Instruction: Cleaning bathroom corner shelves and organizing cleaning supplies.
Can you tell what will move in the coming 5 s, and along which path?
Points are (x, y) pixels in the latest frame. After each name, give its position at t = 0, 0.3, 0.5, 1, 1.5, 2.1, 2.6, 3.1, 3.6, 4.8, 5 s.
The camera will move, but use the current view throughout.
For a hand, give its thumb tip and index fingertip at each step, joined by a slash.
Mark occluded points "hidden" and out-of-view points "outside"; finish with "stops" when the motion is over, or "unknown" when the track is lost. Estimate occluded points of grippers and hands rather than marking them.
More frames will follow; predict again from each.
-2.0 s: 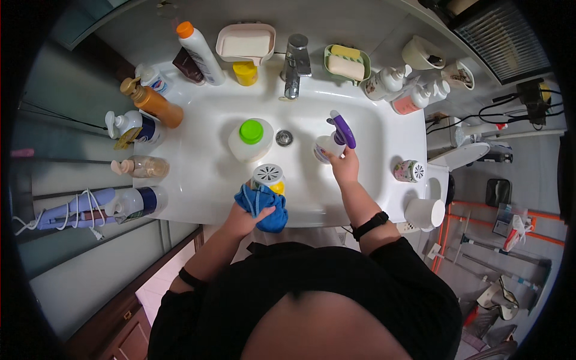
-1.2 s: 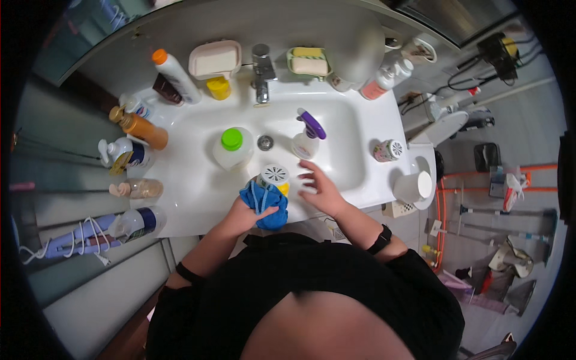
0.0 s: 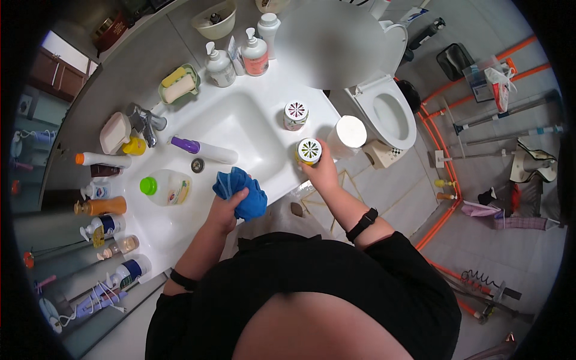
blue cleaning cloth: (242, 193) (247, 191) (253, 191) (267, 190) (282, 217) (338, 258) (420, 273) (457, 267) (495, 219) (557, 199) hidden
left hand: (246, 191)/(244, 176) (252, 188)/(250, 176) (258, 188)/(256, 176) (273, 185)/(270, 174) (289, 219)/(292, 204) (325, 268)/(324, 250) (422, 277)/(423, 263) (458, 269)/(464, 256) (497, 217)/(496, 213) (557, 199)/(558, 197) unknown
right hand: (302, 163)/(319, 140) (302, 167)/(321, 141) (304, 170)/(324, 143) (315, 184)/(333, 157) (306, 226)/(305, 205) (348, 264)/(356, 249) (409, 288)/(420, 278) (457, 276)/(460, 265) (498, 229)/(498, 223) (556, 204)/(559, 207) unknown

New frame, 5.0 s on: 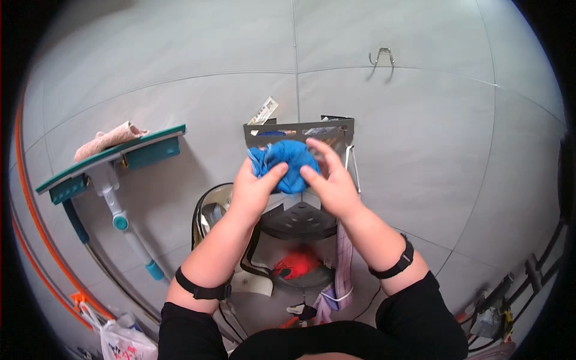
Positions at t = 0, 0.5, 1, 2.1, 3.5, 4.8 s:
blue cleaning cloth: (284, 166) (286, 97) (287, 98) (256, 98) (308, 201) hidden
Hygiene sachet: (328, 138) (328, 138) (321, 136) (304, 96) (334, 155) hidden
left hand: (283, 164)/(277, 151) (282, 93)/(279, 90) (286, 94)/(281, 90) (242, 89)/(250, 90) (306, 189)/(313, 184) unknown
right hand: (304, 169)/(311, 142) (328, 111)/(326, 105) (328, 123)/(328, 123) (313, 74)/(313, 73) (352, 170)/(350, 172) unknown

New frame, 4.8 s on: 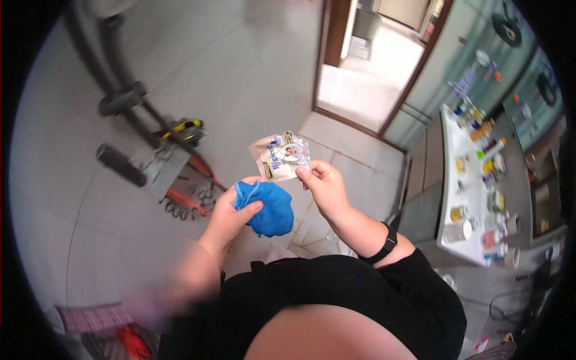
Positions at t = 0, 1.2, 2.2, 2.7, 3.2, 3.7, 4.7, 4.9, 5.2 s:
blue cleaning cloth: (267, 208) (395, 205) (407, 110) (432, 114) (435, 125) (434, 127) (451, 130) (447, 142) (420, 150)
Hygiene sachet: (281, 156) (421, 199) (424, 111) (442, 118) (443, 128) (444, 129) (450, 117) stops
left hand: (261, 203)/(263, 181) (398, 199)/(403, 193) (408, 106)/(410, 106) (434, 111)/(434, 112) (438, 121)/(437, 123) (437, 125)/(435, 129) (453, 128)/(455, 133) (450, 141)/(452, 146) (422, 151)/(424, 161)
right hand: (297, 170)/(295, 171) (418, 219)/(418, 221) (423, 122)/(422, 123) (440, 127)/(441, 128) (442, 135)/(440, 137) (441, 136)/(441, 141) (450, 131)/(450, 136) (445, 143)/(443, 150) (420, 146)/(422, 161)

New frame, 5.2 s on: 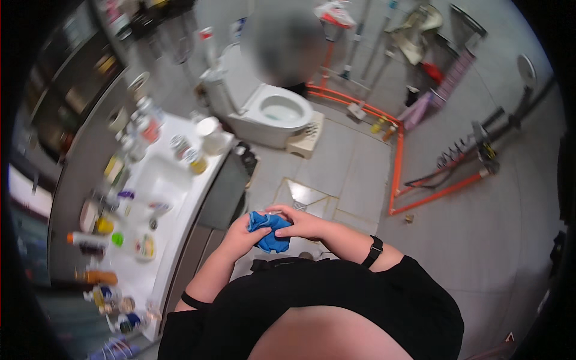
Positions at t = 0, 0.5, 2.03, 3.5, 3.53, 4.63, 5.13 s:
blue cleaning cloth: (270, 231) (354, 180) (419, 48) (464, 14) (464, 14) (471, 19) (479, 26)
left hand: (268, 229)/(265, 216) (336, 167)/(337, 158) (418, 44)/(416, 42) (462, 14)/(462, 15) stops
right hand: (275, 232)/(268, 216) (362, 181)/(357, 176) (426, 49)/(418, 46) (463, 17)/(466, 12) (463, 18)/(466, 12) (471, 23)/(475, 20) (478, 27)/(481, 25)

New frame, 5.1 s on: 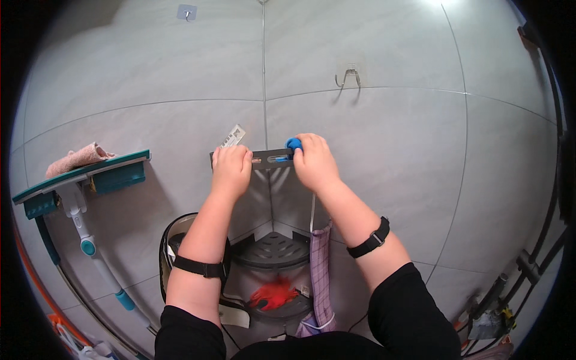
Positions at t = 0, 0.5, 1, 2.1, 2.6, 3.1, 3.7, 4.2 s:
blue cleaning cloth: (295, 145) (284, 148) (257, 152) (277, 148) (284, 145) (230, 150) (258, 150) (269, 143)
left hand: (250, 153)/(246, 155) (247, 154)/(244, 155) (247, 154)/(244, 156) (250, 156)/(248, 156) (229, 148)/(228, 140) (208, 139)/(217, 141) (211, 142)/(226, 149) (231, 148)/(231, 144)
right hand: (295, 151)/(297, 138) (286, 156)/(287, 140) (263, 162)/(264, 143) (278, 156)/(281, 140) (282, 152)/(286, 139) (221, 174)/(218, 150) (260, 161)/(261, 143) (278, 138)/(279, 126)

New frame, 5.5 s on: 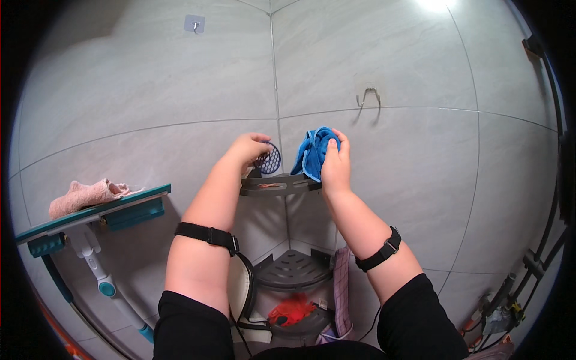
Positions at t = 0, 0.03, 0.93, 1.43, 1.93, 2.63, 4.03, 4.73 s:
blue cleaning cloth: (316, 153) (315, 153) (268, 171) (271, 168) (266, 171) (277, 171) (280, 173) (282, 168)
round dark blue mesh disc: (266, 157) (268, 155) (227, 160) (215, 169) (211, 171) (229, 163) (216, 231) (218, 229)
left hand: (274, 151)/(271, 144) (272, 145)/(270, 138) (221, 152)/(218, 140) (212, 166)/(214, 154) (210, 168)/(213, 155) (228, 161)/(235, 152) (212, 239)/(217, 226) (215, 235)/(219, 224)
right hand: (333, 140)/(331, 131) (333, 140)/(331, 131) (271, 183)/(268, 167) (266, 189)/(258, 172) (266, 200)/(258, 188) (286, 184)/(282, 163) (273, 186)/(276, 175) (283, 175)/(276, 165)

